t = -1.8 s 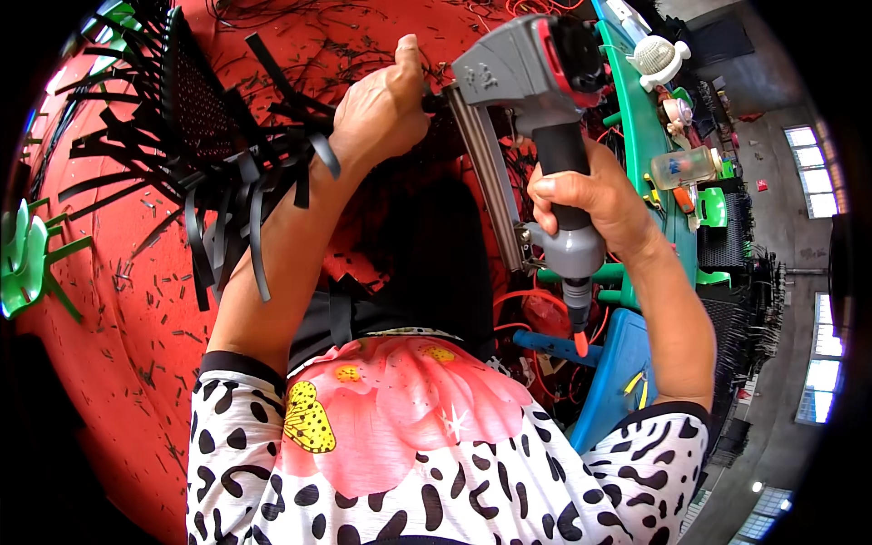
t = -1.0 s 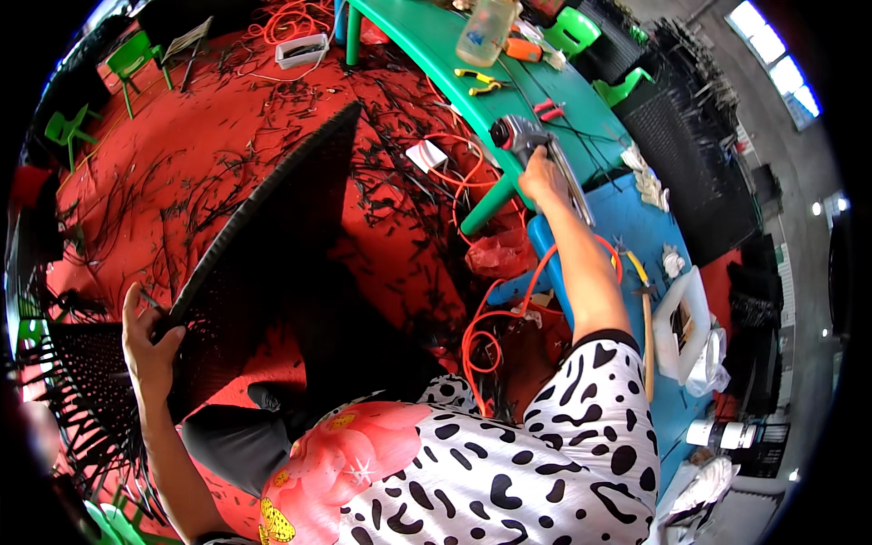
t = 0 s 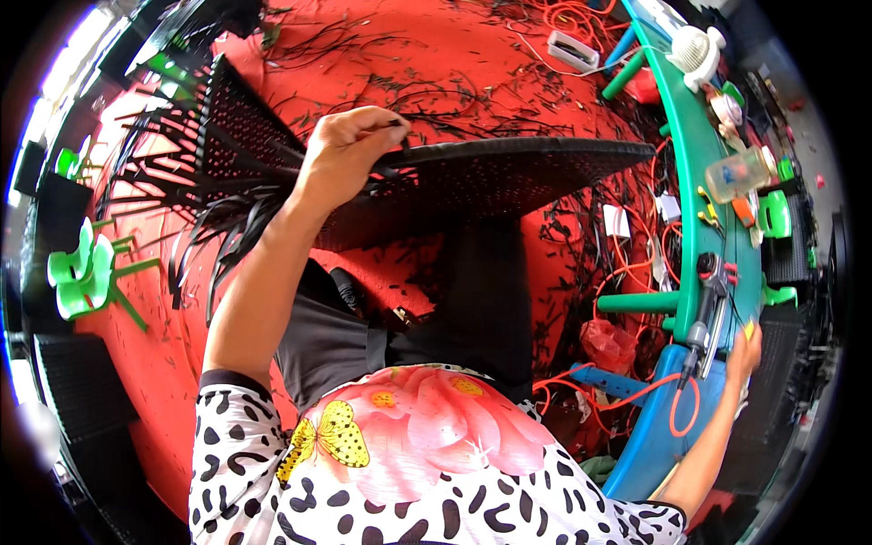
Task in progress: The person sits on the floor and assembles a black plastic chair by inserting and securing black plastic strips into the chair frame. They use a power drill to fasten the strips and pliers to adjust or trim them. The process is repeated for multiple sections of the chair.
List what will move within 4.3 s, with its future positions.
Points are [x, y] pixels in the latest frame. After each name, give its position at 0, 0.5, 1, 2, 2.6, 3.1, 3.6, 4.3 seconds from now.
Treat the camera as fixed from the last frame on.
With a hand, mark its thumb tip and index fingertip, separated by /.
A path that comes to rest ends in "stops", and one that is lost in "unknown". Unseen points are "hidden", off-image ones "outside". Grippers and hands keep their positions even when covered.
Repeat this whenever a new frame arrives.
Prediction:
yellow-handled pliers: [748, 330] [451, 170] [449, 163] hidden [676, 437] stops
black woven chair frame: [368, 184] [336, 202] [337, 204] [330, 198] [319, 205] [322, 208] [326, 216] [336, 209]
black plastic strip: hidden hidden hidden hidden [435, 137] [439, 149] [415, 125] [431, 149]
left hand: [396, 133]/[402, 127] [402, 154]/[408, 148] [399, 175]/[412, 156] [351, 124]/[387, 79] [400, 151]/[393, 107] [415, 194]/[414, 177] [423, 201]/[416, 185] [417, 199]/[419, 175]
right hand: [742, 330]/[752, 319] [485, 196]/[498, 153] [486, 176]/[499, 149] [518, 204]/[522, 174] [418, 169]/[414, 158] [436, 164]/[435, 198] [410, 146]/[430, 185] [405, 127]/[427, 137]

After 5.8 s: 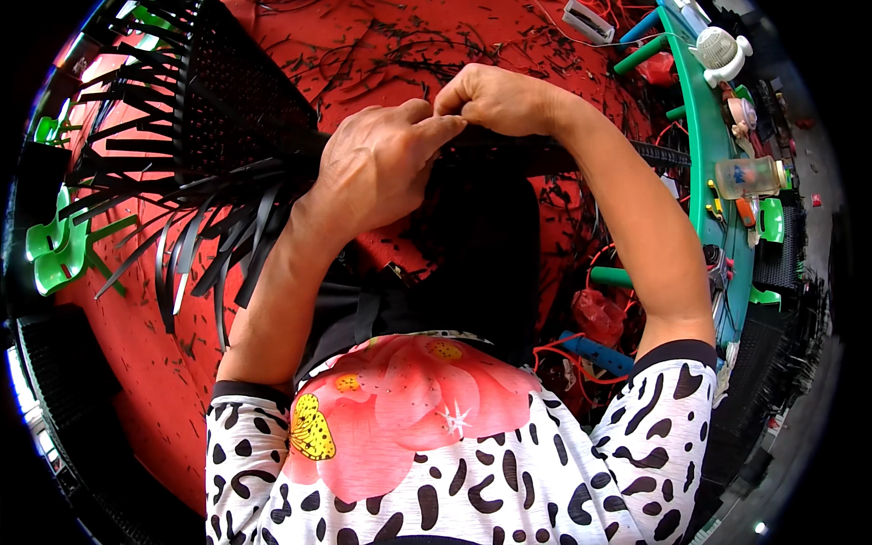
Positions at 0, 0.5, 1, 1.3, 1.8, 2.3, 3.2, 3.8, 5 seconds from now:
black woven chair frame: [354, 157] [344, 163] [339, 163] [342, 158] [352, 150] [351, 149] [379, 159] [378, 159] [376, 166]
orange air hose: [565, 357] [565, 357] [565, 357] [565, 357] [565, 357] [565, 357] [565, 357] [565, 357] [598, 373]
black plastic strip: [443, 114] [452, 140] [449, 111] [447, 121] [444, 123] [449, 147] [456, 185] [457, 194] hidden
left hand: [428, 147]/[455, 121] [429, 150]/[448, 123] [429, 156]/[435, 120] [428, 144]/[437, 106] [426, 148]/[443, 122] [423, 155]/[434, 129] [450, 220]/[462, 202] [450, 225]/[463, 209] [455, 210]/[459, 200]
right hand: [460, 128]/[445, 132] [458, 171]/[463, 164] [443, 90]/[444, 89] [434, 100]/[438, 103] [435, 122]/[437, 122] [458, 119]/[480, 93] [553, 196]/[557, 194] [562, 217]/[567, 200] [701, 301]/[709, 296]

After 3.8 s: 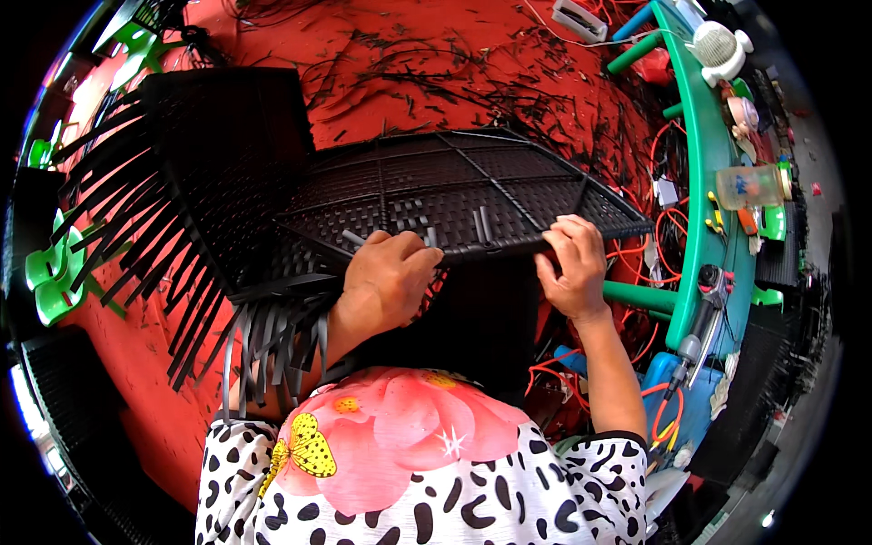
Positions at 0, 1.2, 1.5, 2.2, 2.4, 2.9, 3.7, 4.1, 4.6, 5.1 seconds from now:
grey pneumatic staple gun: [707, 311] [712, 308] [592, 366] [516, 373] [569, 355] [579, 298] [550, 289] [551, 287] [560, 277] [600, 295]
black woven chair frame: [347, 204] [344, 220] [334, 227] [361, 201] [369, 177] [361, 167] [353, 175] [352, 178] [350, 173] [357, 157]
orange air hose: [552, 371] [588, 398] [549, 388] [532, 383] [527, 381] [526, 370] [529, 369] [528, 368] [529, 366] [536, 373]
left hand: [425, 271]/[436, 255] [430, 254]/[435, 242] [435, 242]/[441, 231] [481, 207]/[482, 196] [487, 174]/[486, 163] [499, 155]/[496, 145] [504, 158]/[505, 148] [505, 158]/[506, 151] [508, 136]/[505, 137] [485, 111]/[479, 111]
right hand: [546, 252]/[551, 237] [696, 324]/[705, 319] [588, 387]/[597, 369] [527, 386]/[538, 325] [537, 371]/[544, 338] [540, 331]/[547, 319] [543, 330]/[547, 311] [551, 329]/[555, 313] [553, 323]/[560, 314] [571, 319]/[575, 314]

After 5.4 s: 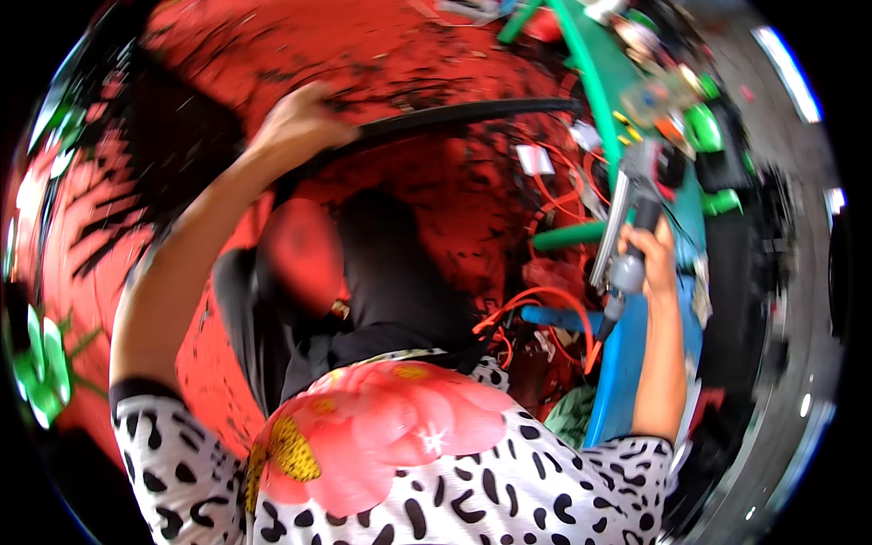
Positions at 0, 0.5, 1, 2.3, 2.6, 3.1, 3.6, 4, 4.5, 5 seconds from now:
grey pneumatic staple gun: [638, 204] [673, 233] [656, 229] stops
yellow-handled pliers: [661, 347] [661, 347] [654, 353] [316, 79] [473, 93] [651, 371] stops
black woven chair frame: [279, 157] [324, 133] [294, 120] [213, 133] [202, 139] [187, 164] [187, 164] [219, 191] [231, 216] [224, 233]
orange air hose: [525, 300] [554, 325] [503, 319] stops
black plastic strip: hidden hidden hidden hidden hidden hidden hidden [377, 102] [369, 155] [353, 174]
left hand: [346, 135]/[335, 92] [277, 120]/[279, 73] [283, 87]/[278, 32] [307, 71]/[307, 64] [310, 73]/[310, 82] [282, 39]/[308, 20] [296, 72]/[276, 37] [326, 165]/[338, 113] [336, 203]/[342, 160] [340, 217]/[338, 201]
right hand: [633, 230]/[634, 207] [643, 236]/[663, 229] [641, 349]/[658, 344] [382, 93]/[383, 61] [507, 128]/[522, 103] [646, 255]/[664, 242] [308, 133]/[317, 114] [348, 120]/[347, 122] [359, 175]/[366, 205] [346, 199]/[373, 228]

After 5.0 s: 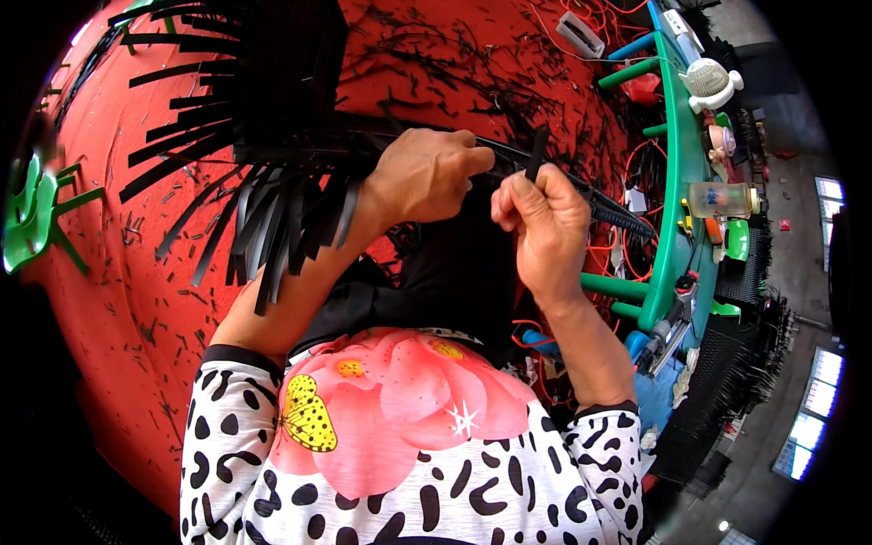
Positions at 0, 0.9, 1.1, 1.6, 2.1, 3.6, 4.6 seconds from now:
black woven chair frame: [354, 136] [397, 118] [412, 100] [433, 64] [434, 59] [446, 54] [437, 56]
black plastic strip: [535, 155] [476, 125] [484, 103] [520, 53] [482, 72] [491, 57] hidden
left hand: [463, 181]/[470, 165] [468, 158]/[493, 143] [473, 137]/[498, 120] [484, 101]/[485, 84] [493, 103]/[507, 88] [475, 77]/[506, 65] [468, 82]/[502, 69]
right hand: [519, 172]/[526, 209] [462, 102]/[478, 108] [472, 78]/[488, 86] [523, 23]/[537, 39] [465, 52]/[483, 62] [492, 62]/[479, 55] [517, 131]/[531, 130]

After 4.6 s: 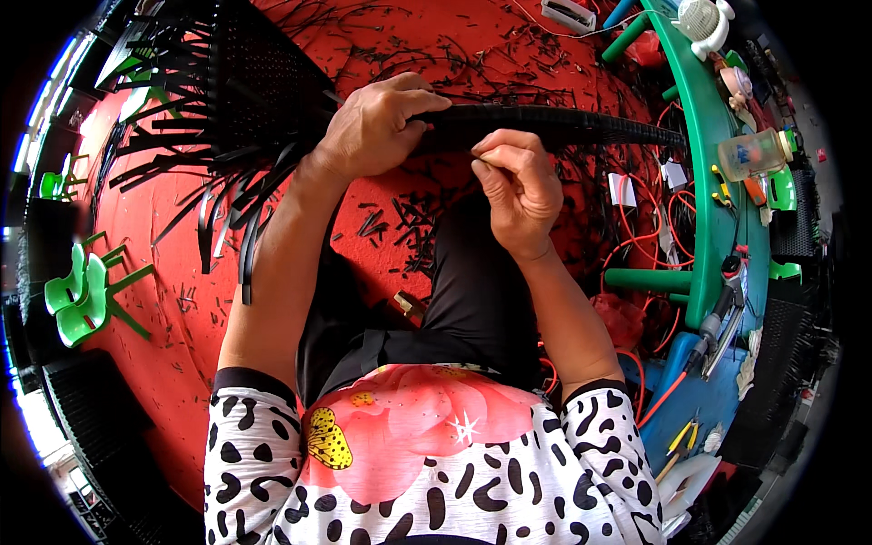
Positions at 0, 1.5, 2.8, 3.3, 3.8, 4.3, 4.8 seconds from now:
grey pneumatic staple gun: [725, 300] [725, 300] [732, 296] [729, 291] [692, 264] [509, 220] [498, 217]
black woven chair frame: [354, 123] [338, 152] [407, 151] [349, 154] [344, 147] [333, 144] [342, 140]
orange air hose: [552, 371] [552, 371] [577, 362] [594, 354] [562, 376] [487, 380] [474, 378]
black plastic strip: hidden [440, 139] [406, 99] [437, 110] [458, 94] hidden hidden
left hand: [413, 124]/[442, 99] [437, 147]/[431, 136] [404, 126]/[391, 130] [435, 137]/[413, 135] [453, 124]/[434, 125] [462, 115]/[453, 116] [472, 114]/[465, 109]
right hand: [465, 166]/[475, 162] [444, 133]/[450, 161] [722, 286]/[738, 297] [719, 303]/[724, 308] [675, 313]/[681, 269] [526, 301]/[532, 283] [515, 289]/[525, 277]

